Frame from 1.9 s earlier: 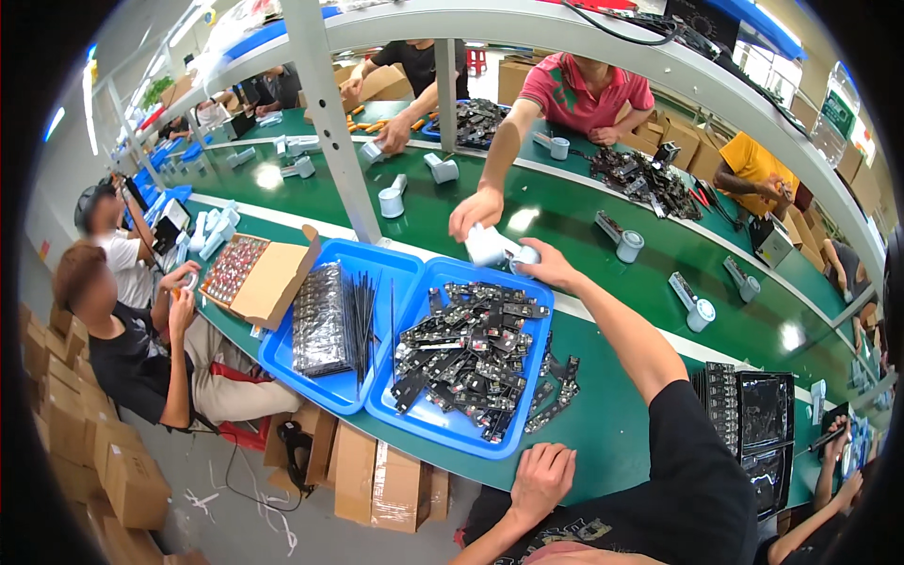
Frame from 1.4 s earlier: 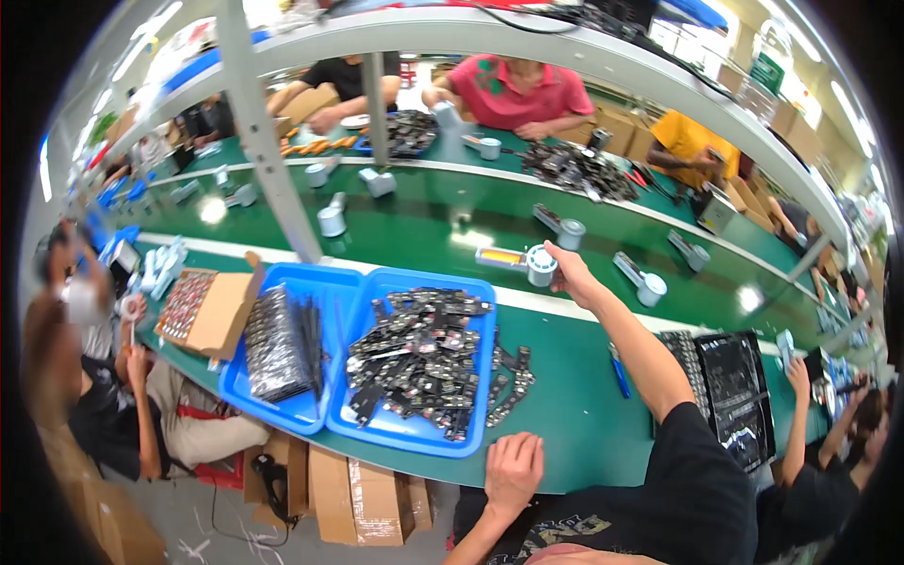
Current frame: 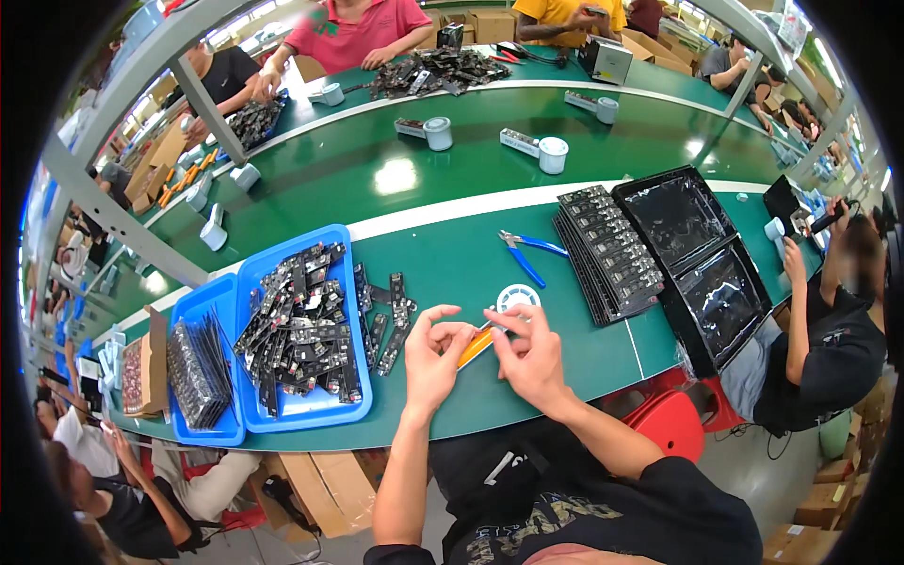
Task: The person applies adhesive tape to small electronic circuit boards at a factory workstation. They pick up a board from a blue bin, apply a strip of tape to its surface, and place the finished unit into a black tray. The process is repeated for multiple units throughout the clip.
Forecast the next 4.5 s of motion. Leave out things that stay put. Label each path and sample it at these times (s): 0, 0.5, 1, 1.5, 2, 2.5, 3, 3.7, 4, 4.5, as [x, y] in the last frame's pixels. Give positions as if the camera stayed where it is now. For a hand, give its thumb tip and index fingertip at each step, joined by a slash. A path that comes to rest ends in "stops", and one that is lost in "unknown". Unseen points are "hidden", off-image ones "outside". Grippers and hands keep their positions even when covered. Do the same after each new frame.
light blue handheld fan housing: [500, 319] [495, 327] [493, 328] [503, 334] [499, 338] stops
small black circuit board: [398, 294] [398, 294] [398, 294] [402, 291] [455, 379] [463, 378] stops
left hand: [467, 328]/[455, 310] [467, 354]/[452, 325] [412, 312]/[401, 300] [405, 289]/[394, 271] [449, 369]/[446, 349] [462, 371]/[457, 352] [470, 372]/[463, 353] stops
right hand: [495, 328]/[498, 318] [483, 347]/[481, 333] [486, 350]/[479, 330] [493, 352]/[491, 346] [497, 372]/[490, 361] [484, 369]/[486, 354] [486, 366]/[485, 354] [486, 373]/[484, 360] stops

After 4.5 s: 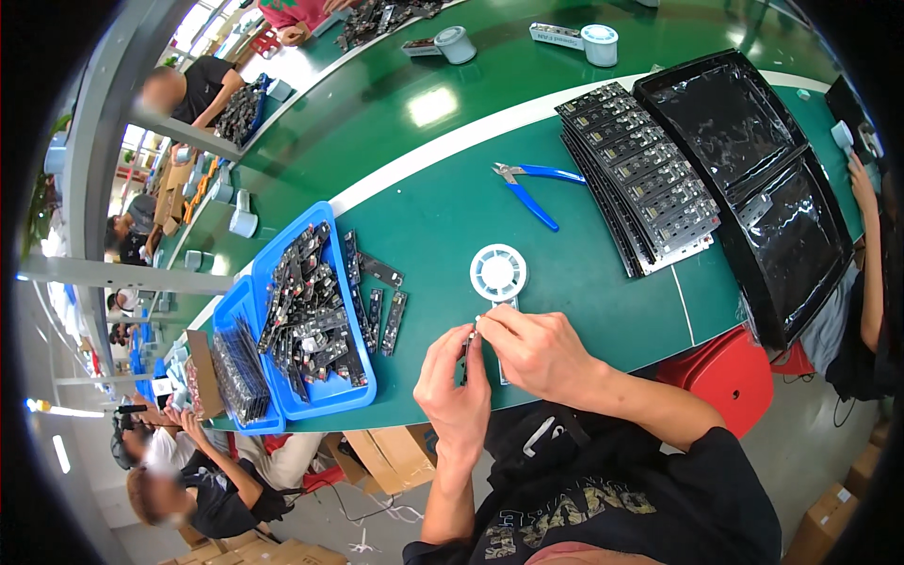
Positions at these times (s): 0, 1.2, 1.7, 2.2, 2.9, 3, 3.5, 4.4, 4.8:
light blue handheld fan housing: [501, 295] [497, 307] [500, 329] [483, 345] [481, 342] [481, 342] [478, 344] [483, 343] [487, 342]
small black circuit board: [465, 357] [448, 350] [445, 360] [448, 357] [452, 353] [453, 352] [457, 353] [461, 353] [464, 357]
left hand: [472, 339]/[467, 324] [459, 333]/[451, 317] [455, 343]/[450, 323] [463, 340]/[459, 330] [465, 335]/[459, 312] [466, 337]/[455, 310] [469, 337]/[460, 317] [475, 334]/[467, 316] [476, 341]/[472, 324]
right hand: [499, 344]/[487, 326] [510, 310]/[500, 263] [499, 348]/[490, 341] [488, 333]/[488, 329] [491, 335]/[492, 329] [488, 336]/[494, 331] [484, 340]/[491, 330] [492, 332]/[491, 326] [495, 341]/[493, 332]

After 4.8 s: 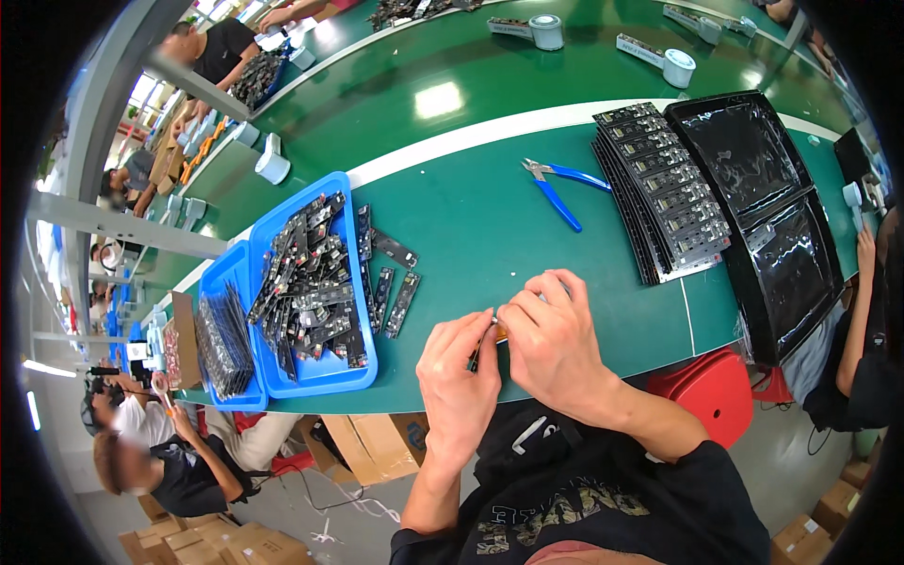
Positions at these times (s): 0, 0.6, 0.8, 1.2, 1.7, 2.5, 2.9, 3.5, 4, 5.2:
light blue handheld fan housing: [501, 332] [499, 330] [502, 329] [516, 321] [532, 311] [518, 317] stops
small black circuit board: [479, 345] [475, 339] [487, 328] hidden hidden [485, 313] [484, 313] [471, 316] [460, 326] [461, 327]
left hand: [488, 330]/[488, 312] [487, 327]/[484, 303] [492, 327]/[487, 296] [502, 324]/[504, 300] [511, 307]/[494, 290] [498, 303]/[475, 298] [479, 307]/[458, 304] [470, 324]/[446, 313] [465, 340]/[439, 328] [466, 342]/[447, 329]
right hand: [509, 332]/[509, 322] [511, 329]/[508, 317] [516, 319]/[513, 315] [523, 313]/[520, 309] [527, 303]/[527, 300] [522, 303]/[517, 299] [548, 317]/[546, 308] [506, 384]/[513, 329] [502, 388]/[502, 329] [561, 552]/[543, 547]

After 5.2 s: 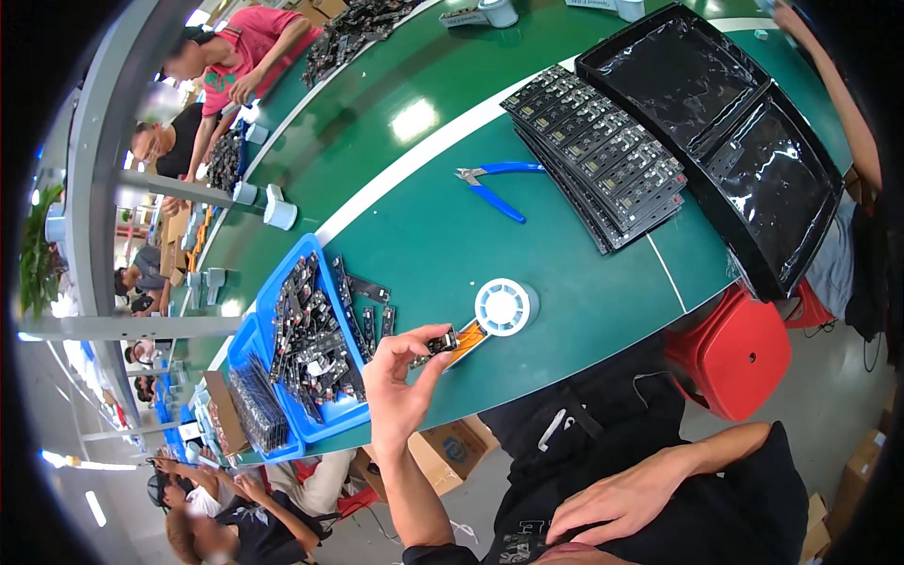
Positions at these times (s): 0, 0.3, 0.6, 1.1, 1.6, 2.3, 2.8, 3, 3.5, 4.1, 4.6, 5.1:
small black circuit board: [436, 346] [438, 345] [440, 346] [455, 338] [457, 343] [464, 343] [465, 341] [466, 342] [461, 344] [475, 334] [482, 333] [467, 345]
left hand: [448, 358]/[422, 351] [447, 356]/[421, 346] [452, 350]/[428, 341] [462, 342]/[440, 335] [470, 345]/[448, 339] [473, 342]/[458, 333] [481, 338]/[455, 324] [481, 339]/[456, 326] [469, 344]/[447, 343] [483, 351]/[469, 325] [489, 349]/[475, 326] [486, 361]/[459, 324]
right hand: [574, 546]/[563, 542] [574, 542]/[568, 537] [540, 446]/[539, 430] [524, 387]/[485, 331] [505, 386]/[489, 329] [506, 393]/[503, 368] [510, 382]/[492, 343] [509, 376]/[490, 328] [520, 374]/[497, 322] [531, 378]/[508, 319] [541, 373]/[519, 331] [511, 334]/[484, 323]

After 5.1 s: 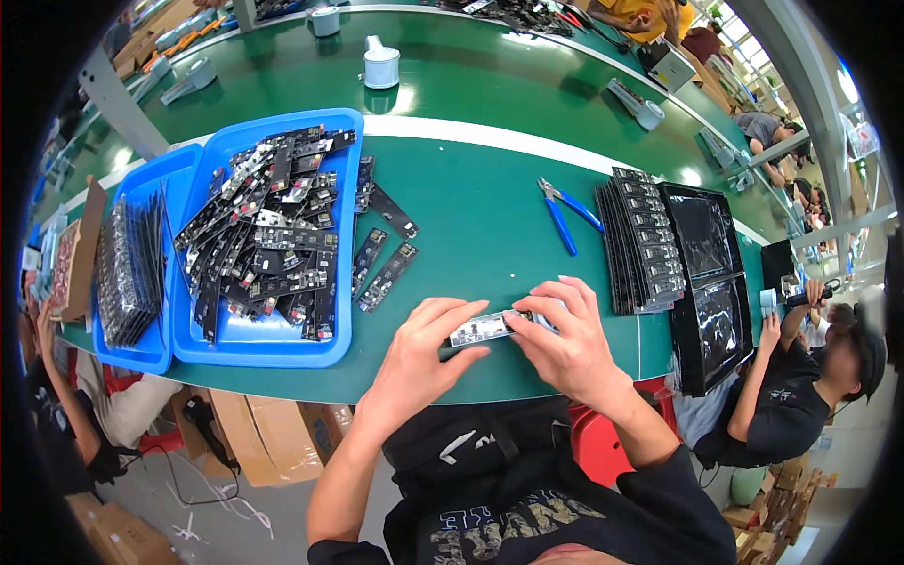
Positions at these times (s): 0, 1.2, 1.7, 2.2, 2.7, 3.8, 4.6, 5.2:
light blue handheld fan housing: [508, 323] [574, 97] [607, 120] stops
small black circuit board: [482, 329] [560, 88] [601, 107] stops
light blue handheld fan housing: [380, 64] [380, 64] [384, 62] [435, 109] [558, 314] [556, 313] [545, 317] [545, 310]
left hand: [481, 353]/[484, 305] outside outside [309, 473]/[355, 451] [522, 353]/[519, 313] [525, 277]/[532, 266] [498, 331]/[499, 324] [494, 332]/[487, 323]
right hand: [518, 338]/[509, 316] [563, 85]/[578, 80] [388, 76]/[404, 43] [493, 63]/[477, 77] [573, 257]/[548, 299] [539, 297]/[550, 290] [534, 289]/[547, 285] [513, 330]/[515, 322]

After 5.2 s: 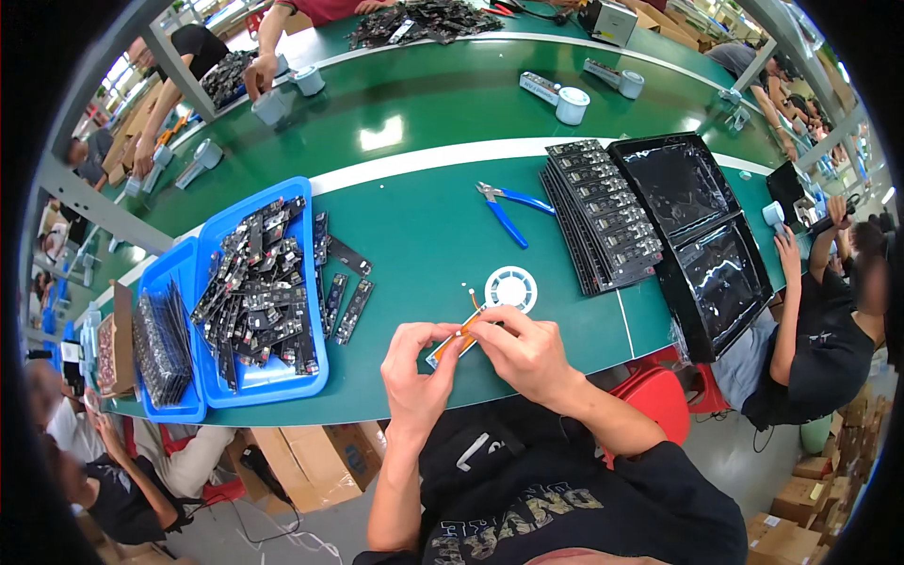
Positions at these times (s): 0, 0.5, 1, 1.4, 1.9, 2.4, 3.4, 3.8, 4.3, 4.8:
light blue handheld fan housing: [489, 311] [487, 309] [482, 312] [455, 340] [450, 340] [472, 320] [473, 319] [480, 318] [486, 318] [462, 334]
small black circuit board: [353, 311] [353, 311] [353, 311] [353, 311] [353, 311] [353, 311] [424, 335] [432, 342] [441, 350] [439, 364]
left hand: [458, 340]/[445, 334] [461, 337]/[450, 336] [462, 343]/[457, 348] [449, 334]/[437, 347] [449, 333]/[435, 349] [378, 306]/[365, 299] [430, 333]/[428, 309] [441, 335]/[440, 313] [450, 341]/[450, 318] [446, 351]/[450, 333]
right hand: [479, 334]/[474, 327] [496, 336]/[479, 321] [492, 337]/[489, 334] [479, 328]/[480, 327] [466, 331]/[471, 331] [474, 344]/[468, 332] [461, 337]/[468, 334] [463, 333]/[468, 330] [473, 338]/[467, 329] [468, 354]/[467, 341]

